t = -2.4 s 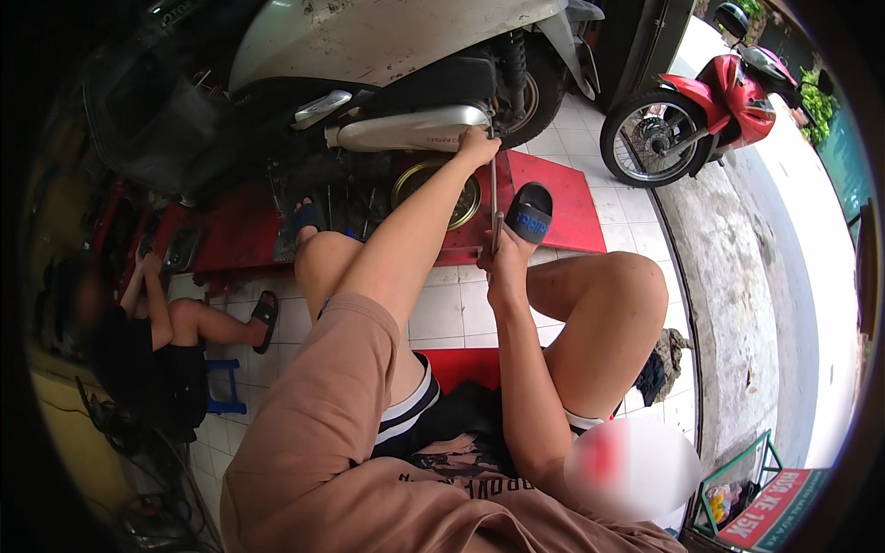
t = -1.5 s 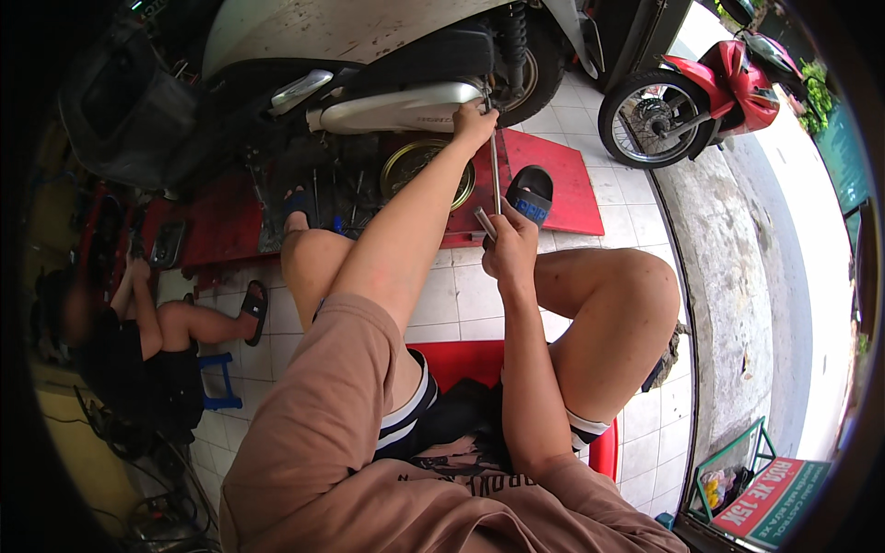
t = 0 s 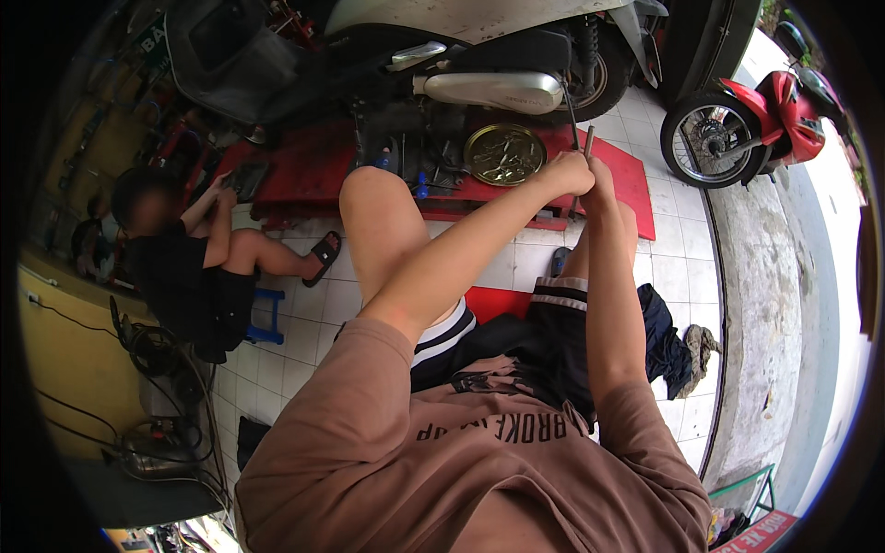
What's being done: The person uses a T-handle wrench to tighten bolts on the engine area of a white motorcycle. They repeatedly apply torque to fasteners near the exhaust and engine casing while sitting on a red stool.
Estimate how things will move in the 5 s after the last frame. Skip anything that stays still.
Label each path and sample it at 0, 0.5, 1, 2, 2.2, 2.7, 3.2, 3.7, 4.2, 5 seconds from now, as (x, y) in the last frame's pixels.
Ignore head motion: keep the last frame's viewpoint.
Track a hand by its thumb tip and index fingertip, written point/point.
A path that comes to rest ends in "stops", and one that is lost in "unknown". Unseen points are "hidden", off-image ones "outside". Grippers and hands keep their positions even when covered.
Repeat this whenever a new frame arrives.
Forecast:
metal T-handle wrench: (575, 141) (570, 135) (565, 120) (563, 114) (563, 112) (557, 117) (546, 140) (553, 149) stops
left hand: (584, 175)/(579, 166) (571, 185)/(561, 158) (583, 142)/(574, 137) (577, 131)/(568, 123) (574, 125)/(565, 115) (576, 145)/(581, 133) (570, 181)/(577, 170) (525, 214)/(515, 202) (558, 186)/(544, 149) (547, 223)/(553, 186)
right hand: (579, 151)/(570, 153) (573, 147)/(566, 163) (569, 142)/(560, 144) (562, 152)/(568, 160) (562, 149)/(568, 155) (555, 146)/(552, 150) (574, 118)/(542, 158) (542, 158)/(548, 169) (544, 155)/(546, 162) (552, 134)/(548, 151)

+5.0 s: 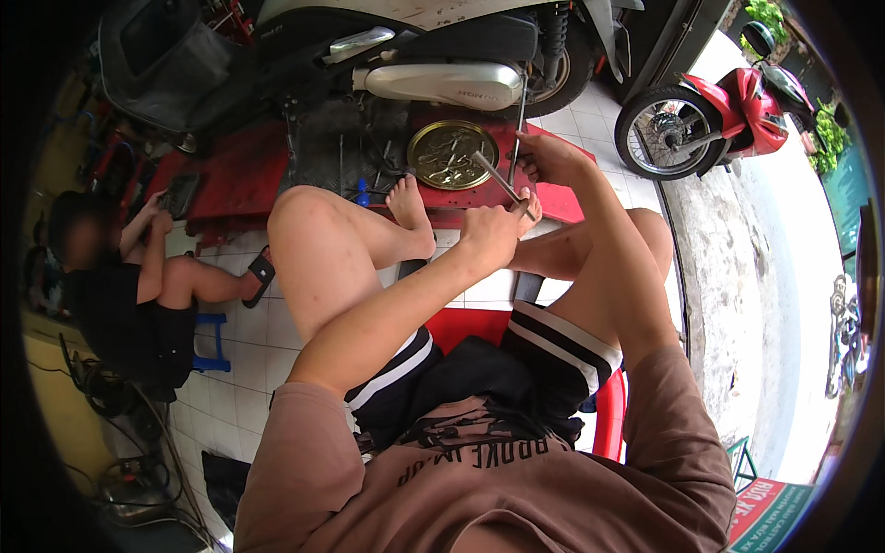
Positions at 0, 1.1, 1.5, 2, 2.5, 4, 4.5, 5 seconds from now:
metal T-handle wrench: (516, 149) (526, 128) (520, 129) (517, 138) stops
left hand: (513, 235)/(518, 193) (521, 179)/(510, 173) (535, 199)/(538, 149) (508, 200)/(490, 184) (519, 206)/(501, 174) (515, 216)/(488, 189) (512, 209)/(483, 168) (516, 200)/(500, 167)
right hand: (517, 134)/(512, 153) (525, 138)/(528, 142) (529, 123)/(514, 134) (523, 130)/(514, 139) (524, 117)/(512, 140) (548, 101)/(520, 135) (543, 99)/(513, 137) (546, 99)/(521, 136)

